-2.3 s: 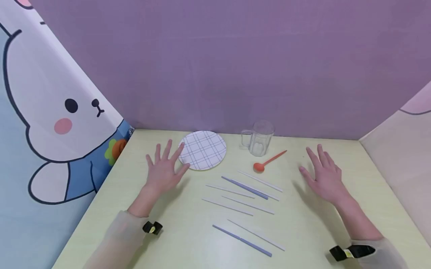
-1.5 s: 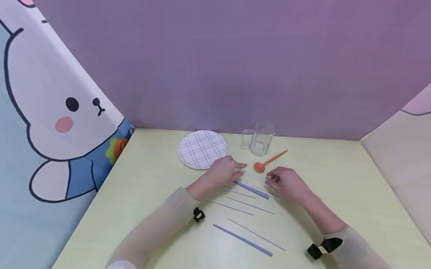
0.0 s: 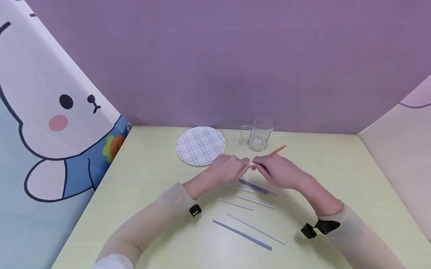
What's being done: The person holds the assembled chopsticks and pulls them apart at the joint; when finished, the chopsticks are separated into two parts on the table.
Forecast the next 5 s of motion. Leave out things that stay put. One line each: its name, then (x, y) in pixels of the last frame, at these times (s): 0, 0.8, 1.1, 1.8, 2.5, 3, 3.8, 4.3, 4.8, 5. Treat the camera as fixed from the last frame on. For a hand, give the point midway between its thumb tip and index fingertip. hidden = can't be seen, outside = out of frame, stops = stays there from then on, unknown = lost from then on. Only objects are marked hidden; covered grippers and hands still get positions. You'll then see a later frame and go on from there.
white chopstick half: (253, 164) (250, 163) (253, 165) (251, 165) (252, 165) (296, 146) (305, 173) (298, 180) (297, 181) hidden
white chopstick half: (249, 164) (246, 162) (247, 164) (245, 165) (246, 164) (210, 156) (190, 173) (189, 176) (188, 176) hidden
left hand: (244, 168) (240, 167) (241, 168) (239, 169) (239, 168) (209, 160) (192, 173) (189, 178) (192, 178) (201, 174)
right hand: (253, 171) (251, 170) (255, 171) (254, 172) (254, 171) (288, 150) (297, 173) (293, 181) (291, 183) (286, 182)

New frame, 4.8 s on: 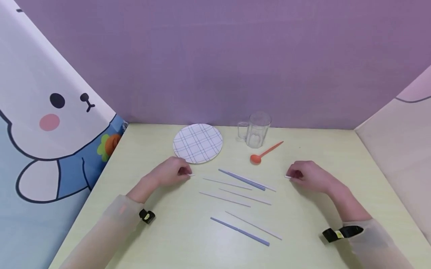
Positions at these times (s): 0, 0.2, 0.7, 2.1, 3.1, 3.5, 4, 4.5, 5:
white chopstick half: (264, 187) (264, 187) (256, 182) (243, 162) (242, 161) (243, 158) (244, 162) stops
white chopstick half: (240, 176) (240, 176) (240, 176) (238, 161) (238, 160) (238, 158) (238, 161) stops
left hand: (189, 176) (198, 172) (236, 173) (234, 166) (232, 165) (233, 163) (232, 165) stops
right hand: (289, 179) (284, 179) (260, 184) (245, 168) (245, 166) (244, 164) (243, 167) (244, 170) (245, 170)

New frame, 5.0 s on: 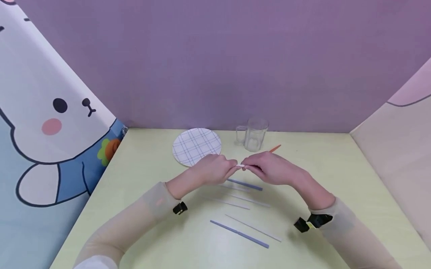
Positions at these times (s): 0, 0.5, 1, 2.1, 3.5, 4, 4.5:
white chopstick half: (243, 166) (245, 163) (251, 159) (290, 180) hidden (296, 186) (296, 186)
white chopstick half: (238, 166) (239, 163) (233, 163) (185, 180) hidden (176, 183) (176, 183)
left hand: (232, 171) (232, 169) (224, 170) (184, 183) (218, 174) (230, 180) (228, 178)
right hand: (244, 172) (242, 168) (251, 164) (287, 183) (266, 179) (250, 185) (248, 181)

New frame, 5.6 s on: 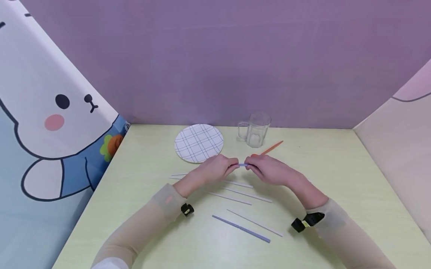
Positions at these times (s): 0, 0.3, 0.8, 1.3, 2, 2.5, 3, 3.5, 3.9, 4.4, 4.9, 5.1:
blue chopstick half: (246, 165) (246, 166) (273, 157) (291, 167) (295, 181) (295, 188) stops
blue chopstick half: (238, 165) (238, 166) (211, 165) (192, 170) (186, 180) (186, 188) (185, 184) (178, 182) (173, 181) stops
white chopstick half: (241, 185) (241, 185) (241, 185) (241, 185) (241, 185) (241, 185) (241, 185) (241, 185) (241, 185) (231, 178) (234, 166) (236, 163)
white chopstick half: (218, 180) (218, 180) (218, 180) (218, 180) (218, 180) (218, 180) (218, 180) (218, 180) (218, 180) (221, 177) (228, 166) (232, 163)
left hand: (235, 169) (235, 170) (210, 168) (192, 172) (188, 182) (186, 189) (186, 185) (208, 179) (216, 177) (218, 177) (226, 170) (227, 167)
right hand: (247, 170) (247, 171) (269, 162) (287, 170) (293, 183) (292, 190) (292, 190) (265, 177) (236, 179) (234, 180) (234, 167) (236, 166)

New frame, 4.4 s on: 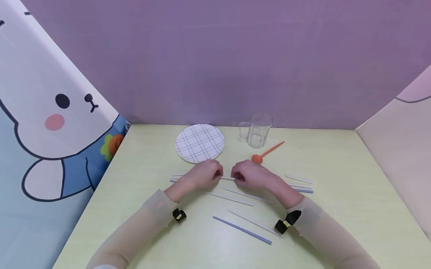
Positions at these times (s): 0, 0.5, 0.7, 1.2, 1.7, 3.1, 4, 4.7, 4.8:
white chopstick half: (233, 179) (236, 166) (238, 164) (240, 164) (242, 164) (245, 163) stops
white chopstick half: (223, 178) (229, 166) (234, 164) (236, 164) (238, 165) (240, 163) stops
left hand: (219, 177) (228, 170) (228, 168) (229, 167) (231, 167) (235, 167) stops
right hand: (235, 180) (236, 167) (237, 166) (241, 169) (242, 169) (245, 167) stops

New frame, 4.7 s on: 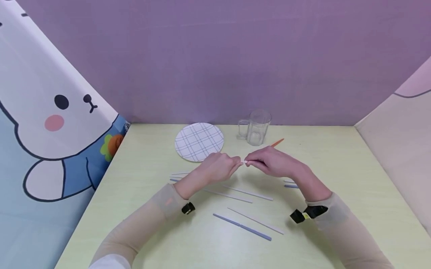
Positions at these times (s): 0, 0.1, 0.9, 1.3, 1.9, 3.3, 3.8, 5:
white chopstick half: (246, 161) (247, 162) (301, 159) (301, 179) (295, 193) hidden (293, 192) (293, 192)
white chopstick half: (241, 161) (241, 162) (192, 168) (188, 185) (187, 187) (181, 184) hidden hidden
white chopstick: (246, 193) (246, 193) (246, 193) (246, 193) (246, 193) (245, 177) (241, 162) (243, 163)
left hand: (235, 166) (235, 166) (190, 171) (189, 186) (186, 187) (233, 180) (233, 167) (233, 168)
right hand: (245, 166) (245, 166) (299, 162) (296, 182) (293, 196) (252, 179) (243, 168) (247, 170)

